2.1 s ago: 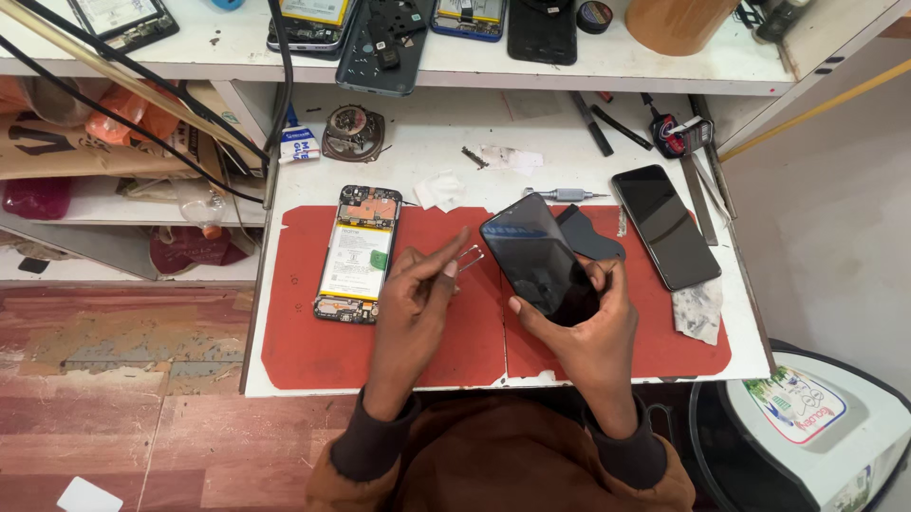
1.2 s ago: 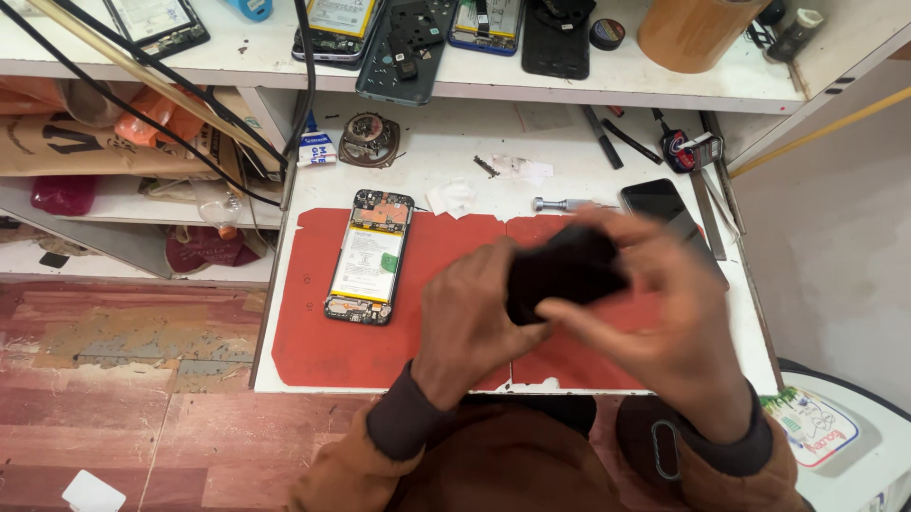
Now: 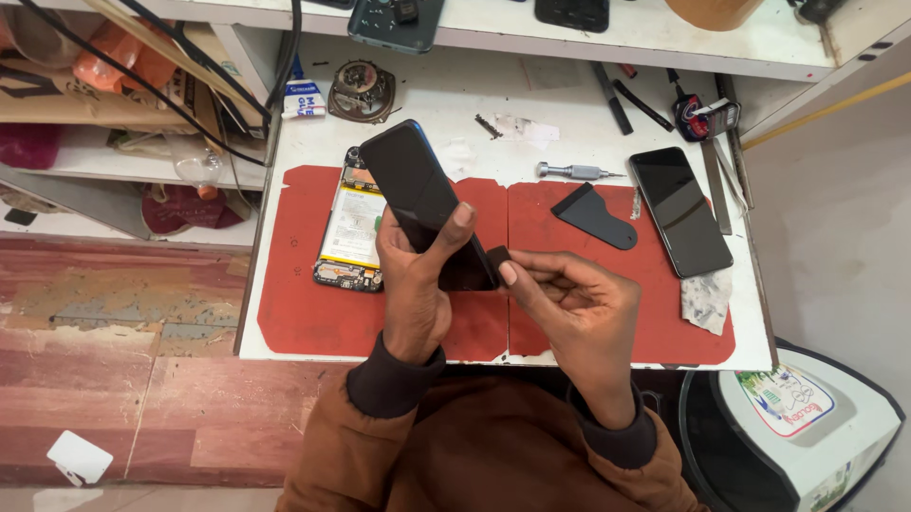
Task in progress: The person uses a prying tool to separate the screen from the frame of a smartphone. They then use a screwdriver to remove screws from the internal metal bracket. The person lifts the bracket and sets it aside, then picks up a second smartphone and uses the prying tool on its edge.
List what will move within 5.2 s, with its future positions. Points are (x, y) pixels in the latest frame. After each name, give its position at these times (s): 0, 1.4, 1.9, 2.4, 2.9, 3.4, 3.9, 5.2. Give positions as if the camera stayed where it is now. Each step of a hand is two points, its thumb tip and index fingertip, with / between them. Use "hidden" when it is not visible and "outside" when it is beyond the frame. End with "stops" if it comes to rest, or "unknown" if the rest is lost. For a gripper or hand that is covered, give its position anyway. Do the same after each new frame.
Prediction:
blue-edged smartphone: (426, 203) (448, 225) (442, 235) (445, 238) (450, 250) (494, 270) (497, 274) (510, 292)
small flat metal prying tool: (498, 259) (504, 288) (538, 280) (507, 268) (505, 273) (537, 305) (575, 281) (578, 291)
left hand: (466, 213)/(438, 201) (486, 224)/(462, 199) (482, 244)/(455, 216) (476, 238)/(460, 211) (485, 250)/(469, 220) (522, 283)/(507, 256) (526, 279)/(513, 257) (539, 309)/(485, 283)
right hand: (513, 273)/(515, 252) (507, 297)/(518, 292) (549, 294)/(564, 278) (511, 280)/(526, 272) (514, 286)/(521, 269) (532, 313)/(554, 313) (581, 293)/(595, 279) (587, 301)/(602, 293)

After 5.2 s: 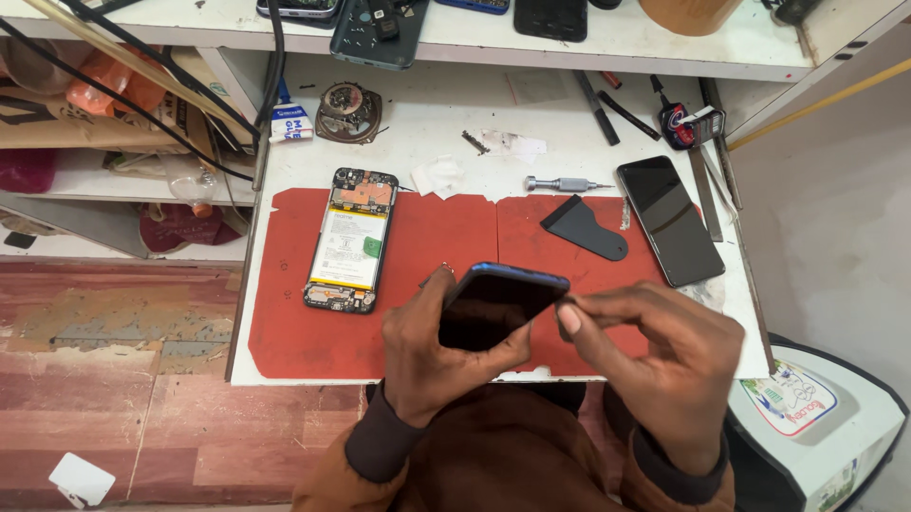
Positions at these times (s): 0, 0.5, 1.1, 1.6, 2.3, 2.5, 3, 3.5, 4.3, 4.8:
blue-edged smartphone: (497, 304) (488, 289) (495, 289) (507, 278) (504, 308) (511, 312) (504, 309) (511, 297) (517, 318) (479, 241)
small flat metal prying tool: (564, 302) (585, 286) (573, 282) (576, 257) (648, 308) (589, 300) hidden hidden (625, 293) (606, 308)
left hand: (526, 320)/(472, 296) (526, 328)/(501, 280) (526, 322)/(492, 279) (521, 298)/(475, 277) (514, 314)/(450, 310) (516, 317)/(455, 311) (517, 320)/(457, 310) (513, 316)/(453, 305) (521, 346)/(499, 262) (490, 250)/(460, 200)
right hand: (573, 312)/(588, 303) (603, 285)/(600, 273) (592, 289)/(602, 274) (580, 267)/(583, 252) (650, 297)/(655, 286) (603, 299)/(612, 278) (560, 296)/(576, 281) (557, 291)/(566, 276) (551, 331)/(606, 296) (514, 313)/(575, 301)

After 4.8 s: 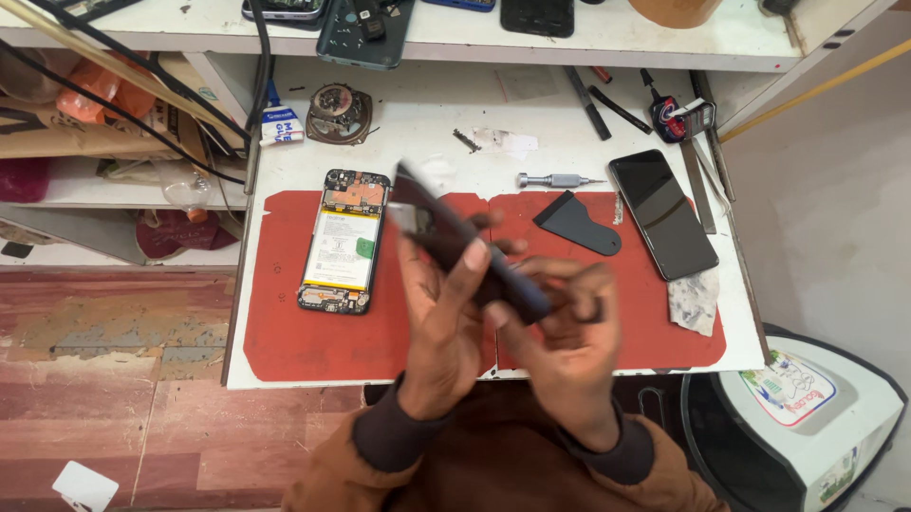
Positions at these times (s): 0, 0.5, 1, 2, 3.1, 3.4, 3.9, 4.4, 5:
blue-edged smartphone: (465, 245) (392, 244) (379, 254) (410, 250) (448, 254) (438, 260) (438, 260) (440, 258) (445, 256)
small flat metal prying tool: (594, 309) (513, 280) (480, 290) (503, 299) (522, 306) (506, 300) (505, 294) (522, 284) (501, 285)
left hand: (475, 254)/(445, 203) (412, 227)/(355, 199) (418, 241)/(324, 210) (490, 282)/(356, 210) (527, 322)/(389, 189) (514, 325)/(385, 190) (513, 310)/(389, 192) (514, 316)/(377, 199) (522, 293)/(386, 199)
right hand: (502, 316)/(563, 302) (532, 278)/(516, 266) (493, 301)/(499, 285) (517, 304)/(513, 291) (536, 307)/(533, 292) (518, 306)/(521, 298) (515, 304)/(517, 284) (532, 298)/(546, 279) (507, 289)/(520, 293)

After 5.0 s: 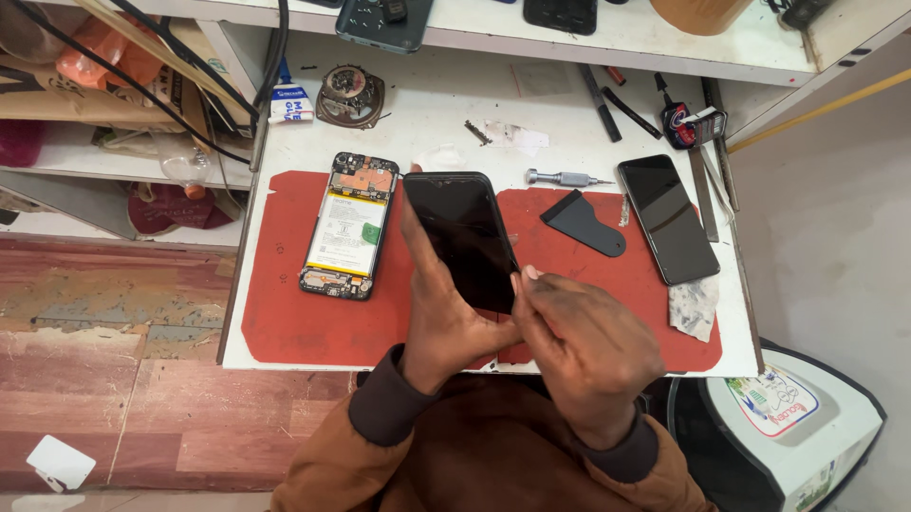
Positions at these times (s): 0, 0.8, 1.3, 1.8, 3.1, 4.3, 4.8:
blue-edged smartphone: (461, 242) (475, 250) (480, 251) (479, 253) (503, 268) (453, 262) (452, 261)
phone back cover: hidden hidden hidden hidden (521, 211) (514, 245) (527, 243)
small flat metal prying tool: (517, 274) (523, 275) (534, 225) (532, 228) (564, 223) hidden hidden
left hand: (536, 284)/(405, 181) (534, 311)/(413, 177) (534, 323)/(424, 181) (528, 325)/(434, 185) (526, 334)/(449, 202) (435, 327)/(470, 248) (417, 257)/(466, 236)
right hand: (522, 279)/(535, 283) (533, 285)/(547, 268) (544, 237)/(556, 212) (539, 240)/(558, 220) (570, 220)/(575, 205) (509, 314)/(540, 267) (540, 299)/(555, 258)

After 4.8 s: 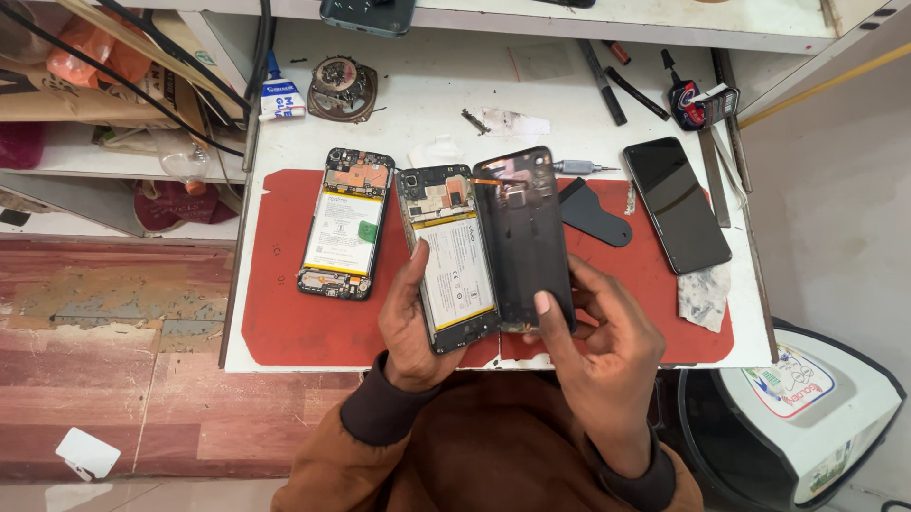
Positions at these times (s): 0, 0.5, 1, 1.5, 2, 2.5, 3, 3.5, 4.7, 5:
blue-edged smartphone: (448, 257) (414, 254) (238, 283) (351, 271) (454, 266) (433, 268) stops
phone back cover: (525, 239) (501, 236) (329, 232) (437, 248) (515, 259) (505, 266) stops
silver precision screwdriver: (575, 166) (575, 166) (575, 166) (575, 166) (575, 166) (560, 150) (491, 177) (484, 182) stops
small SIM card tray: hidden hidden (433, 267) (513, 223) hidden hidden hidden hidden hidden hidden
left hand: (412, 254)/(463, 230) (369, 246)/(409, 214) (169, 286)/(220, 219) (315, 261)/(366, 232) (440, 241)/(474, 236) (458, 259)/(420, 195) (467, 263)/(423, 191) (472, 263)/(423, 191) (470, 264)/(439, 203) (471, 264)/(438, 202)
right hand: (540, 297)/(555, 253) (572, 279)/(572, 242) (447, 266)/(444, 234) (520, 234)/(534, 232) (579, 198)/(585, 181) (567, 161)/(557, 143) (488, 186)/(481, 123) (480, 194)/(476, 129) stops

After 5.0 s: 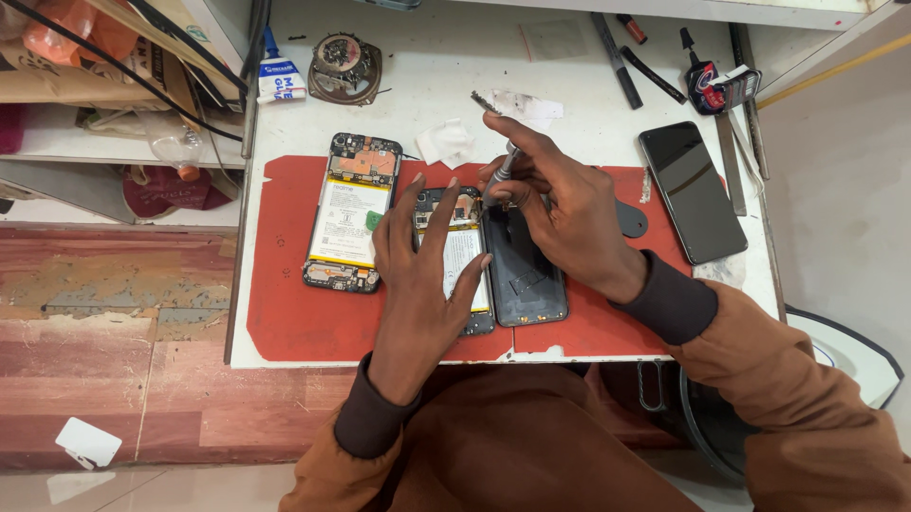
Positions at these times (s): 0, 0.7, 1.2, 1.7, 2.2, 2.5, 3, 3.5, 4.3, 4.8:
silver precision screwdriver: (501, 174) (497, 180) (494, 182) (486, 184) (479, 181) (485, 180) (496, 175) (491, 192) stops
left hand: (486, 254)/(453, 188) (483, 257)/(451, 191) (484, 257)/(453, 192) (484, 255)/(457, 194) (487, 256)/(454, 189) (481, 252)/(437, 179) (486, 228)/(472, 177) (490, 196)/(484, 190) (487, 200)/(471, 184) (467, 193)/(483, 177)
right hand: (499, 184)/(494, 117) (506, 196)/(480, 137) (539, 162)/(479, 139) (530, 174)/(471, 137) (474, 196)/(460, 147) (485, 195)/(466, 154) (541, 175)/(482, 136) (517, 178)/(462, 155) (537, 178)/(483, 141) (517, 178)/(468, 149)

